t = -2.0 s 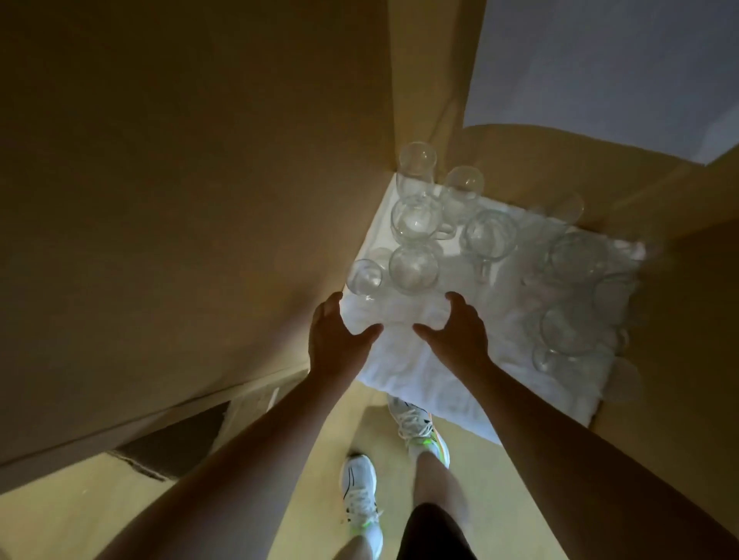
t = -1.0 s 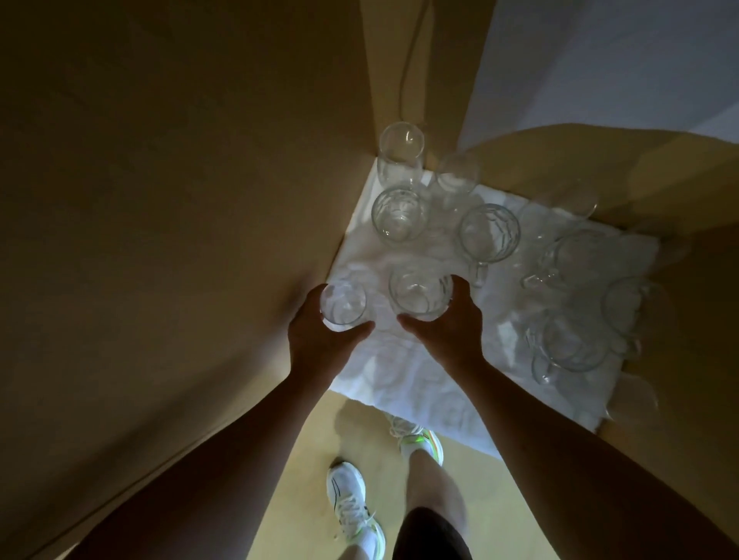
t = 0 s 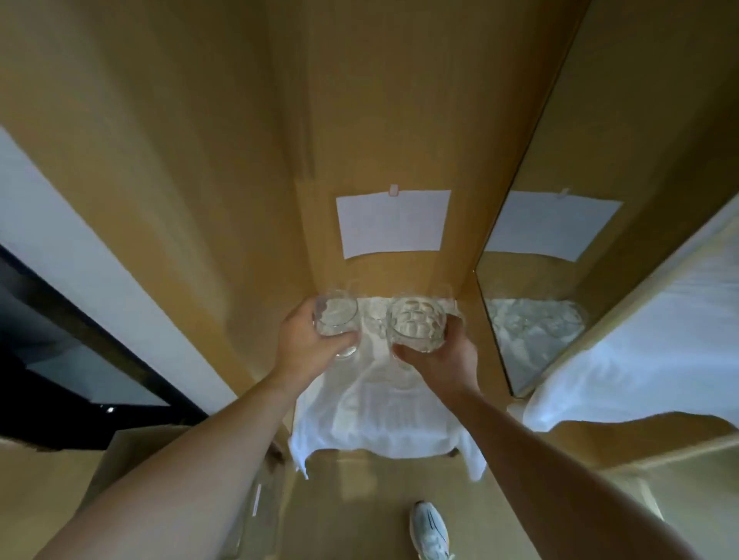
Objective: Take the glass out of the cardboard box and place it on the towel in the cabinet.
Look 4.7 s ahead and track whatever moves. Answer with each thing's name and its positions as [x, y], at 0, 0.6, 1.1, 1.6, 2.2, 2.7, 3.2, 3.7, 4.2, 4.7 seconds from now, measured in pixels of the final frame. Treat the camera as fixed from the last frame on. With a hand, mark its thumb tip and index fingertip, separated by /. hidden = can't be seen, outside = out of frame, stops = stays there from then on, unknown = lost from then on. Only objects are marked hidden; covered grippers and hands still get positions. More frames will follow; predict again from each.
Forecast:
tall smooth clear glass: [337, 320] [521, 429] outside outside outside outside outside outside outside outside
dimpled glass mug: [416, 324] [643, 469] outside outside outside outside outside outside stops
left hand: [361, 337]/[335, 306] [581, 450]/[500, 392] outside outside outside outside outside outside/[728, 230] outside outside/[736, 152]
right hand: [394, 347]/[435, 319] [617, 505]/[655, 435] outside outside outside outside outside outside outside outside

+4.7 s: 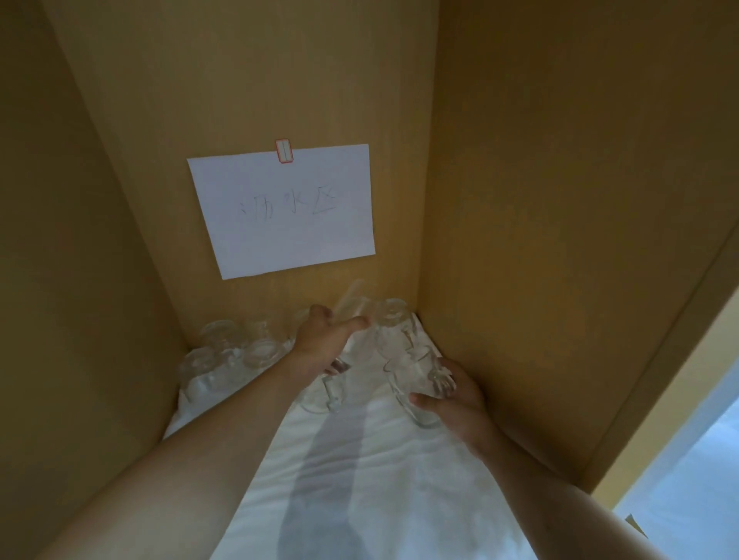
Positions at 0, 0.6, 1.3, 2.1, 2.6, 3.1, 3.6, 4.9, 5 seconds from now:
tall smooth clear glass: [345, 318] [340, 323] [361, 347] [359, 378] [354, 374] [363, 401] [379, 451] hidden hidden
dimpled glass mug: [419, 383] [417, 361] [425, 384] [410, 390] [405, 385] [405, 369] [405, 369] hidden hidden
left hand: [372, 318]/[334, 315] [349, 354]/[349, 299] [354, 354]/[374, 336] [363, 390]/[367, 346] [359, 378]/[371, 332] [372, 397]/[358, 335] outside/[296, 495] unknown
right hand: [408, 402]/[426, 370] [401, 393]/[428, 347] [423, 394]/[402, 369] [389, 393]/[403, 344] [391, 385]/[403, 337] [384, 412]/[403, 353] outside/[382, 495] unknown

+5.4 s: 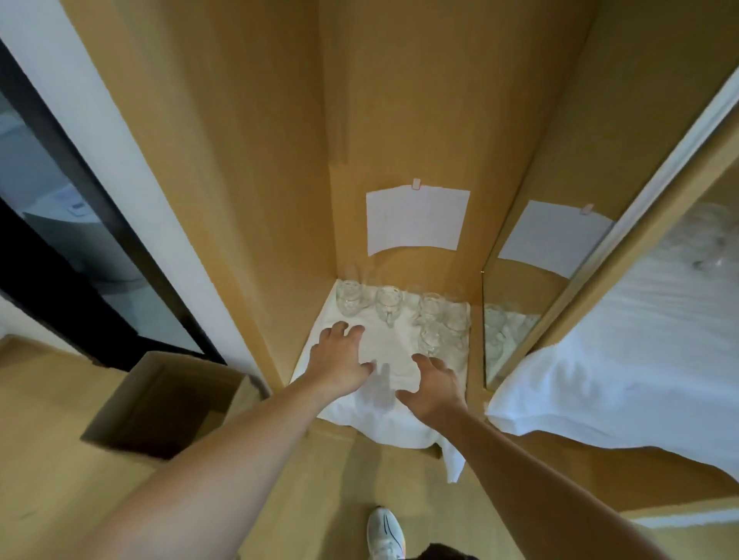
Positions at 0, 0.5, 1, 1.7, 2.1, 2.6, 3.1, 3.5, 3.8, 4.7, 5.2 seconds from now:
dimpled glass mug: [434, 337] [434, 337] [434, 337] [434, 337] [434, 335] [405, 328] [389, 277] [382, 243] [394, 269] [735, 377] outside
tall smooth clear glass: hidden hidden [452, 355] [452, 355] [453, 357] [436, 340] [419, 288] [414, 261] [458, 307] outside outside
left hand: [373, 362]/[359, 325] [378, 330]/[371, 304] [404, 335]/[398, 317] [432, 353]/[422, 352] [434, 363]/[430, 357] [406, 320]/[401, 327] [388, 256]/[382, 268] [382, 214]/[374, 229] [405, 218]/[391, 239] outside outside
right hand: [397, 388]/[415, 353] [395, 344]/[421, 328] [415, 354]/[437, 351] [435, 351]/[470, 355] [435, 353]/[465, 358] [426, 327]/[447, 336] [407, 267]/[433, 271] [400, 236]/[423, 241] [435, 265]/[472, 260] outside outside

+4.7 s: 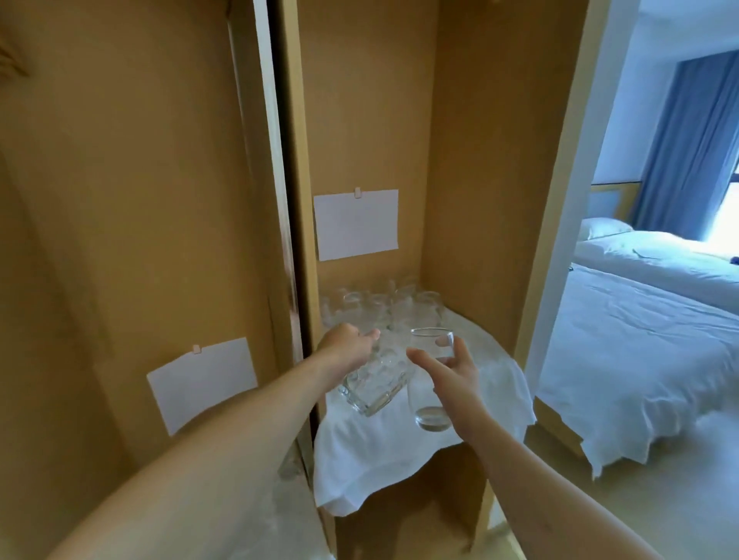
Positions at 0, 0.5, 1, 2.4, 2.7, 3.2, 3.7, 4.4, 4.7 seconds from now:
dimpled glass mug: [374, 380] [394, 350] [380, 338] [349, 344] [349, 350] [332, 352] [333, 345] stops
tall smooth clear glass: [431, 379] [439, 344] [419, 332] [397, 329] [386, 327] [364, 327] stops
left hand: [376, 327]/[365, 351] [392, 316]/[385, 331] [376, 308]/[375, 323] [374, 347]/[363, 341] [358, 355]/[356, 323] [336, 347]/[332, 320] [350, 338]/[333, 309] [373, 344]/[351, 326] [373, 375]/[346, 354]
right hand: [409, 348]/[432, 338] [422, 315]/[438, 319] [412, 310]/[418, 318] [384, 333]/[385, 318] [382, 332]/[375, 318] [366, 332]/[352, 308] [363, 328]/[353, 302] [379, 354]/[361, 324] [376, 388]/[352, 354]

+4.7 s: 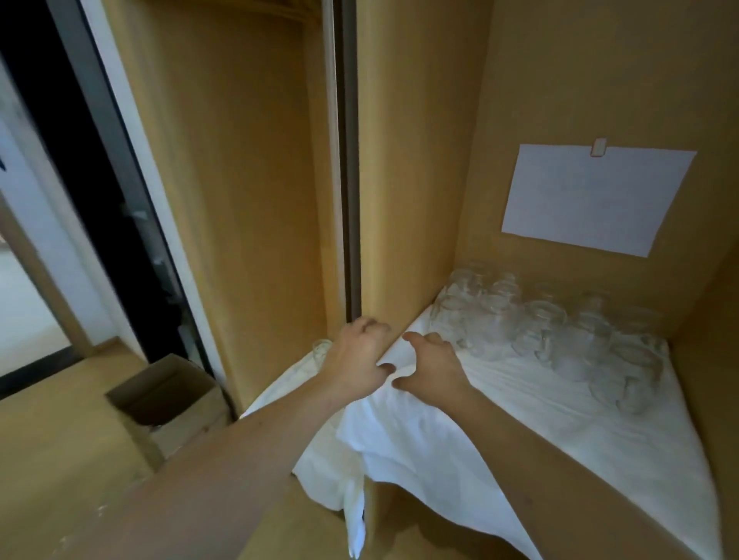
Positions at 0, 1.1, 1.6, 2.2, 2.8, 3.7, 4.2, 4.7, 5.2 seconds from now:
dimpled glass mug: hidden [326, 353] [326, 353] [326, 353] [326, 353] [326, 353] [323, 352] [315, 361] [312, 344]
left hand: [394, 365]/[387, 326] [209, 389]/[210, 358] [254, 348]/[254, 325] [271, 328]/[276, 311] [285, 333]/[289, 320] [317, 352]/[312, 338] [327, 357]/[319, 338] [316, 364]/[313, 346] [313, 346]/[307, 334]
right hand: [391, 381]/[405, 334] [216, 423]/[247, 379] [258, 366]/[282, 341] [271, 345]/[297, 336] [293, 346]/[316, 343] [334, 372]/[349, 379] [335, 371]/[339, 377] [334, 375]/[333, 384] [334, 362]/[334, 372]

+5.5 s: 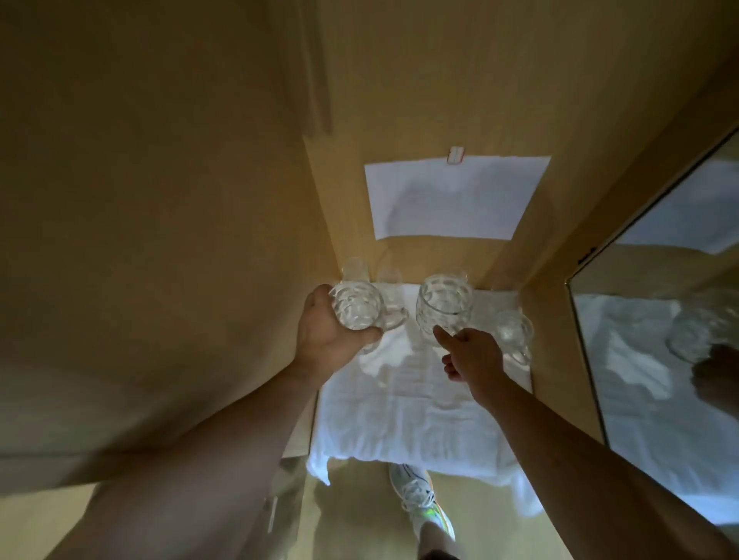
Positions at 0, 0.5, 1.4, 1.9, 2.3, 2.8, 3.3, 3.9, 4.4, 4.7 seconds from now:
dimpled glass mug: [357, 307] [361, 281] hidden hidden hidden hidden outside outside outside outside
dimpled glass mug: [445, 308] [489, 266] hidden hidden hidden hidden outside outside outside outside
left hand: [385, 332]/[342, 294] [404, 318]/[339, 240] unknown
right hand: [433, 326]/[451, 350] [472, 309]/[482, 330] unknown

